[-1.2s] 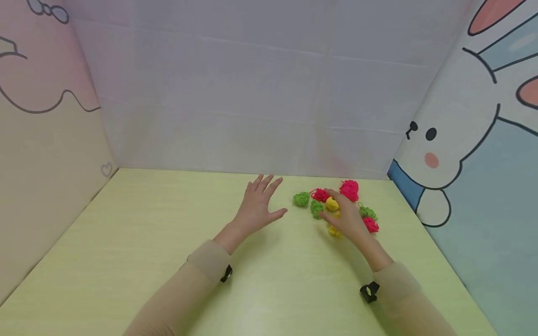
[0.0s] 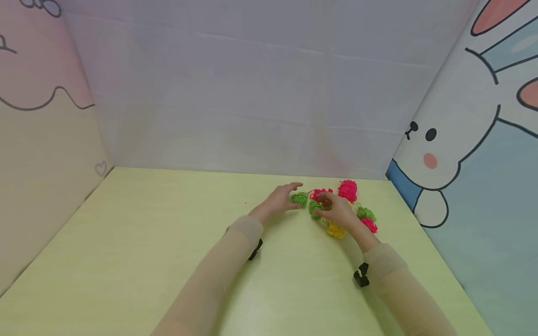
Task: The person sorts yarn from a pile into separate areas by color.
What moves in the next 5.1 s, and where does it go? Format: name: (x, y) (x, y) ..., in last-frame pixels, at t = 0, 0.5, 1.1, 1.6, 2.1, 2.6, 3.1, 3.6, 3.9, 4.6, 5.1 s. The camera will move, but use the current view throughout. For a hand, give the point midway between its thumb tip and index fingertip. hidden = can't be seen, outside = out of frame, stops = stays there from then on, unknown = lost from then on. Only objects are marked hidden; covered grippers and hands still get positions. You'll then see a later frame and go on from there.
green yarn ball: (299, 199) (300, 199) (298, 197) (297, 193) (285, 182) (269, 173) (246, 171) (223, 170) (211, 171) (201, 175) (202, 182)
left hand: (301, 195) (301, 200) (300, 198) (297, 193) (285, 183) (270, 174) (246, 174) (223, 171) (210, 172) (199, 176) (200, 183)

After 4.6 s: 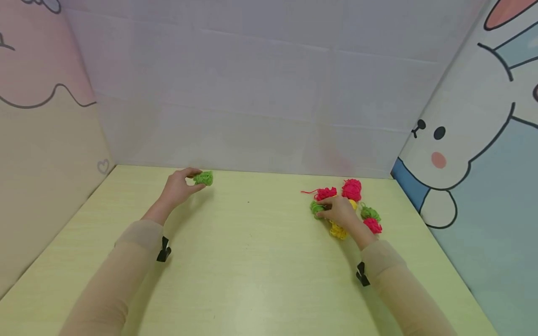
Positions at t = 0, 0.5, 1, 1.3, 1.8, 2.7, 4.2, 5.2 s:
green yarn ball: (203, 178) (205, 185) (210, 190) (211, 190) (212, 191) stops
green yarn ball: (317, 208) (317, 208) (318, 209) (318, 209) (317, 208) (293, 201) (245, 193) (230, 197)
left hand: (201, 178) (203, 185) (208, 189) (209, 190) stops
right hand: (315, 209) (316, 209) (316, 210) (317, 210) (314, 209) (291, 204) (242, 194) (227, 197)

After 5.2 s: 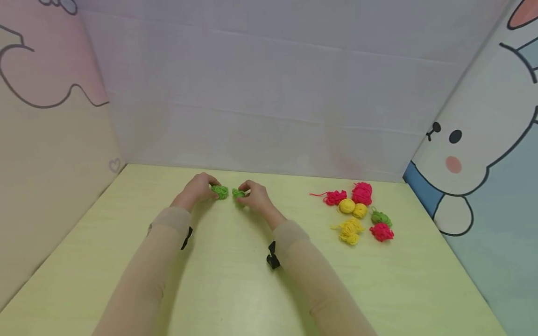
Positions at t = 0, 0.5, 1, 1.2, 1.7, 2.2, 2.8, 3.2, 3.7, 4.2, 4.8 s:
right hand: (236, 195) (236, 193) (248, 186) (252, 184) (266, 183) (295, 182) (342, 181) (373, 184) (386, 192) (385, 198) (382, 206)

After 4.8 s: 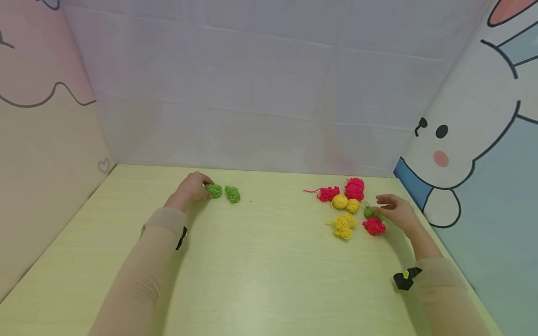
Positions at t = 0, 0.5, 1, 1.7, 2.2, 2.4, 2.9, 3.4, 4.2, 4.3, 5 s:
green yarn ball: (372, 213) (372, 211) (371, 211) (373, 203) (370, 195) (366, 192) (353, 188) (338, 183) (296, 186) (290, 186) (254, 188)
right hand: (373, 202) (369, 208) (368, 209) (368, 203) (363, 194) (360, 191) (347, 187) (332, 183) (292, 186) (286, 186) (249, 187)

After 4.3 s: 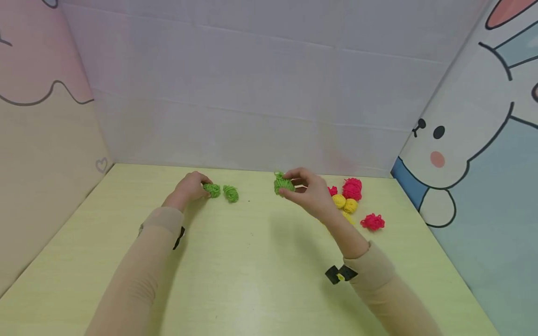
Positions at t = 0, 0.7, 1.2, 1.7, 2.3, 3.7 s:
green yarn ball: (283, 185) (249, 187) (231, 190) (223, 195) (222, 200) (220, 205)
right hand: (281, 185) (245, 186) (228, 189) (221, 195) (219, 200) unknown

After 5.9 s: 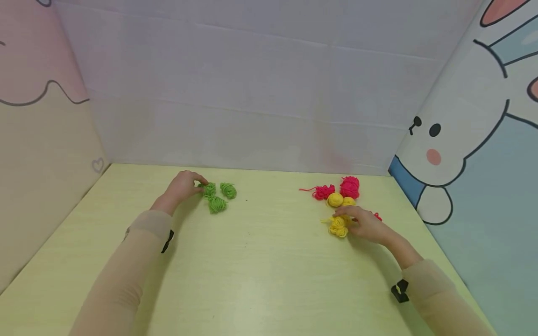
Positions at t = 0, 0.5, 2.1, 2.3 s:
loose yellow yarn bundle: (339, 226) (338, 225) (310, 210) (303, 207)
right hand: (339, 222) (338, 223) (309, 209) (302, 207)

